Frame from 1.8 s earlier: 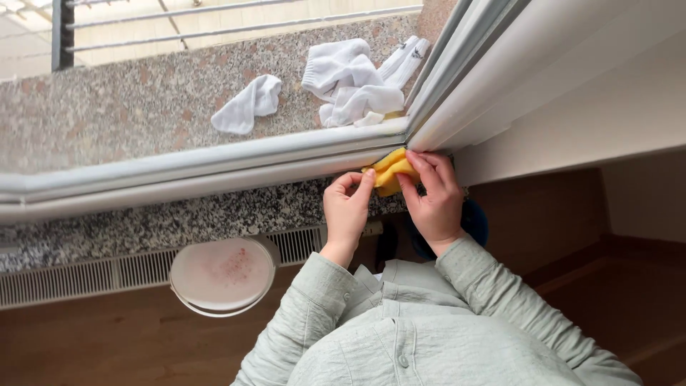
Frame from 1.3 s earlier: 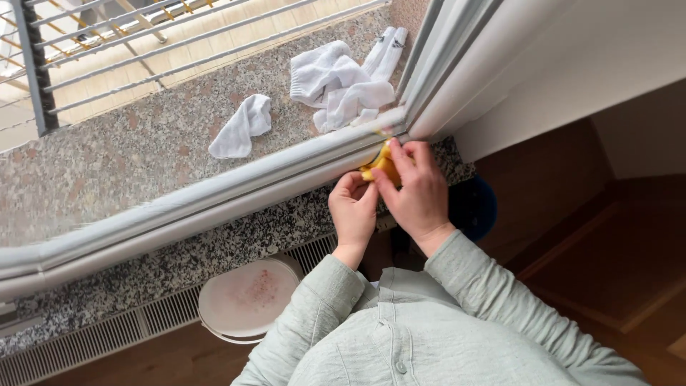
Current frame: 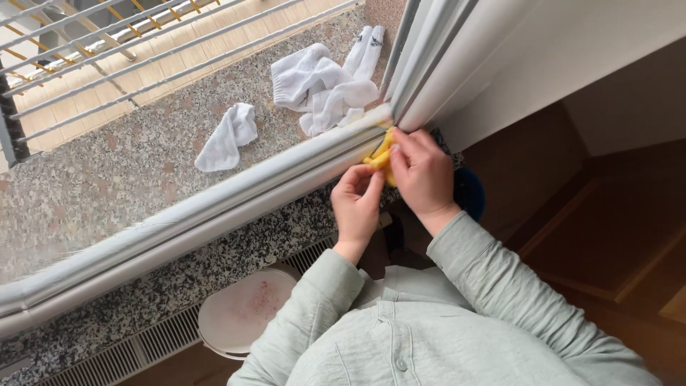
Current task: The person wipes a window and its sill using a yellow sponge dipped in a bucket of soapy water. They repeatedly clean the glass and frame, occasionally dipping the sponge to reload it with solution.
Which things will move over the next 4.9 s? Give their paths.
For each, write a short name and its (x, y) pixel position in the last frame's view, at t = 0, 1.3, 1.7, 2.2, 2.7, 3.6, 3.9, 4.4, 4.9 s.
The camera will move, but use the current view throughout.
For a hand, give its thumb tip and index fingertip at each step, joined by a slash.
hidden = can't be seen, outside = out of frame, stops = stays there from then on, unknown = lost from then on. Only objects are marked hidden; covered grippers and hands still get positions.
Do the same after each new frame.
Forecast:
yellow sponge with dark scouring side: (383, 157) (370, 176) (388, 156) (390, 152) (371, 172) (399, 178) (509, 37) (444, 79) (408, 152)
left hand: (379, 170)/(376, 169) (359, 194)/(358, 189) (375, 187)/(381, 181) (331, 187)/(343, 174) (333, 175)/(340, 167) (329, 182)/(338, 172) (328, 185)/(339, 176) (327, 181)/(339, 173) (333, 179)/(343, 171)
right hand: (392, 153)/(387, 134) (395, 170)/(389, 157) (382, 158)/(396, 133) (399, 149)/(397, 131) (383, 161)/(379, 141) (415, 176)/(406, 149) (471, 77)/(500, 41) (423, 93)/(425, 81) (402, 165)/(400, 158)

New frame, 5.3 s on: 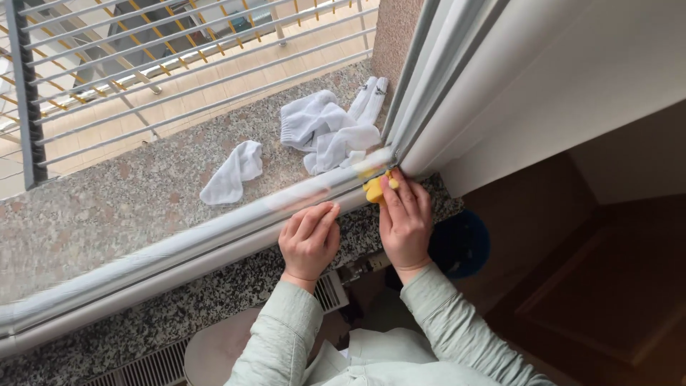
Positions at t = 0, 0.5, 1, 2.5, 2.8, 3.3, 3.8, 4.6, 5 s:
yellow sponge with dark scouring side: (378, 187) (375, 201) (379, 188) (378, 195) (367, 206) (359, 205) (368, 203) (359, 212) (326, 227)
left hand: (327, 216)/(339, 208) (328, 214)/(341, 206) (326, 215)/(339, 206) (325, 217)/(336, 208) (325, 217)/(336, 210) (324, 217)/(336, 209) (324, 218)/(335, 210) (314, 225)/(322, 217) (272, 240)/(275, 235)
right hand: (383, 193)/(383, 178) (381, 209)/(375, 192) (389, 198)/(384, 180) (387, 211)/(385, 183) (380, 220)/(371, 194) (375, 216)/(363, 191) (375, 214)/(365, 191) (372, 217)/(357, 197) (339, 229)/(327, 209)

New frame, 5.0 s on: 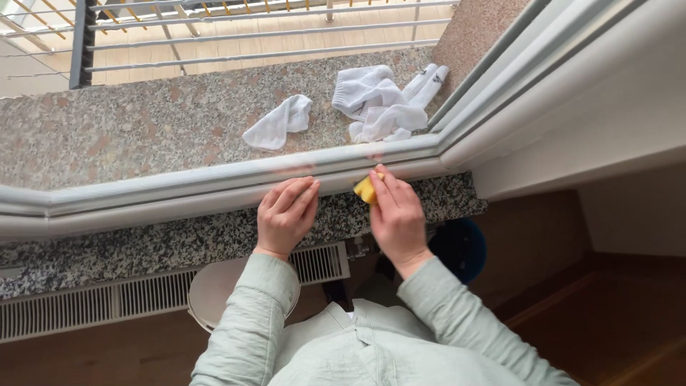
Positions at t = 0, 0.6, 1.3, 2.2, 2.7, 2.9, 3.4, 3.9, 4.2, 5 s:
yellow sponge with dark scouring side: (368, 189) (362, 192) (356, 194) (299, 220) (252, 317) (231, 303) (242, 292) (252, 282) (245, 287) (251, 287)
left hand: (315, 188)/(321, 184) (314, 189)/(319, 184) (319, 188)/(323, 183) (297, 317)/(295, 304) (254, 335)/(225, 320) (242, 308)/(211, 293) (272, 278)/(267, 266) (255, 282)/(251, 276) (251, 289)/(249, 279) (261, 276)/(255, 290)
right hand: (378, 194)/(374, 172) (369, 194)/(361, 175) (370, 200)/(364, 173) (315, 224)/(294, 206) (264, 316)/(236, 287) (257, 302)/(232, 273) (285, 273)/(273, 254) (298, 260)/(288, 249) (283, 264)/(273, 260) (292, 264)/(283, 264)

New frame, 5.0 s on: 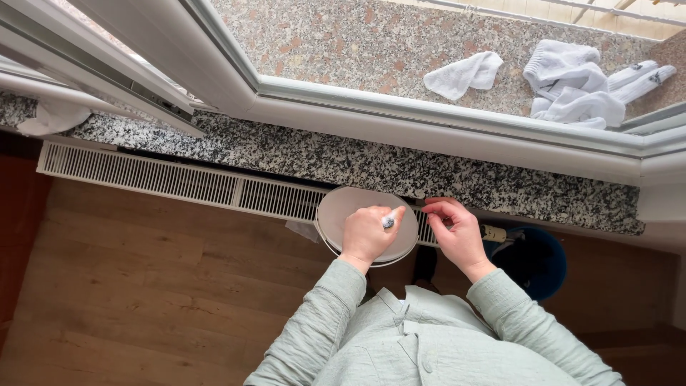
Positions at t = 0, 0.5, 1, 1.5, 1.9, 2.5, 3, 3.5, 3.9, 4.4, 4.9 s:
yellow sponge with dark scouring side: (387, 222) (391, 224) (426, 230) (597, 148) outside outside outside outside outside (474, 111) (394, 50)
left hand: (402, 215)/(387, 226) (408, 219)/(391, 223) (423, 244)/(411, 158) unknown
right hand: (432, 215)/(424, 212) (431, 216)/(423, 211) (424, 247)/(410, 197) unknown

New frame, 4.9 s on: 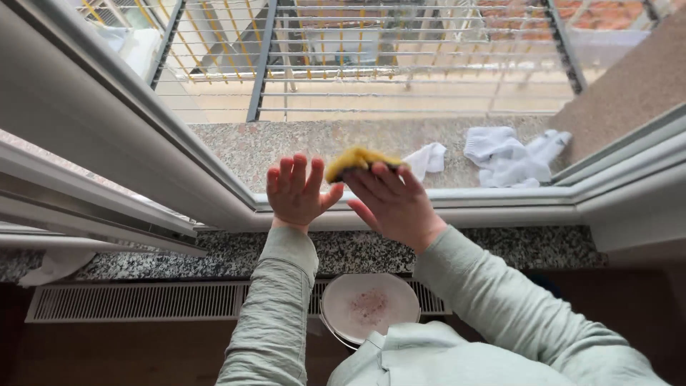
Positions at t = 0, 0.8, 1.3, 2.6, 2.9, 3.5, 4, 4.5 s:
yellow sponge with dark scouring side: (362, 165) (471, 177) (501, 190) hidden hidden hidden (400, 171) (436, 260)
left hand: (341, 186)/(320, 159) (338, 184)/(315, 155) (339, 182)/(307, 153) (358, 12)/outside (361, 10)/outside (312, 64)/outside (346, 110)/outside (372, 262)/(362, 215)
right hand: (353, 204)/(352, 173) (446, 203)/(465, 179) (457, 227)/(491, 193) unknown

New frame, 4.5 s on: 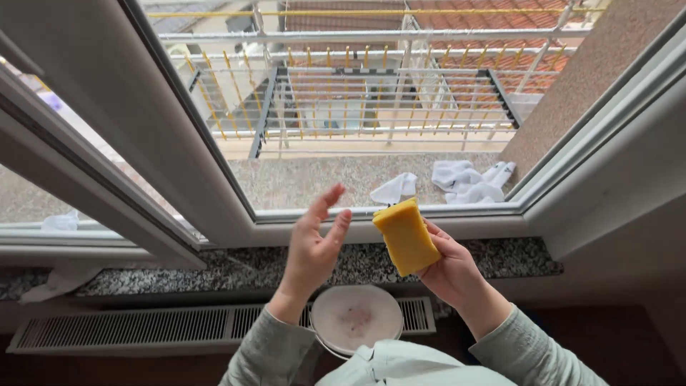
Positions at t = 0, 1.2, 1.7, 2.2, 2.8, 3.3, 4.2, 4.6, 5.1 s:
yellow sponge with dark scouring side: (406, 237) (425, 267) (432, 294) (376, 309) (365, 308) (357, 307) (351, 300) (352, 302) (354, 304)
left hand: (350, 212)/(342, 183) (399, 299)/(410, 304) (412, 287)/(402, 278) (325, 311)/(311, 301) (320, 329)/(304, 307) (347, 316)/(342, 295) (339, 310)/(339, 301) (339, 312)/(339, 299) (339, 311)/(334, 296)
right hand: (426, 233)/(410, 213) (440, 267)/(419, 260) (436, 279)/(416, 273) (384, 299)/(371, 295) (361, 332)/(350, 318) (366, 303)/(348, 293) (345, 301)/(342, 301) (342, 300)/(359, 314) (352, 313)/(355, 311)

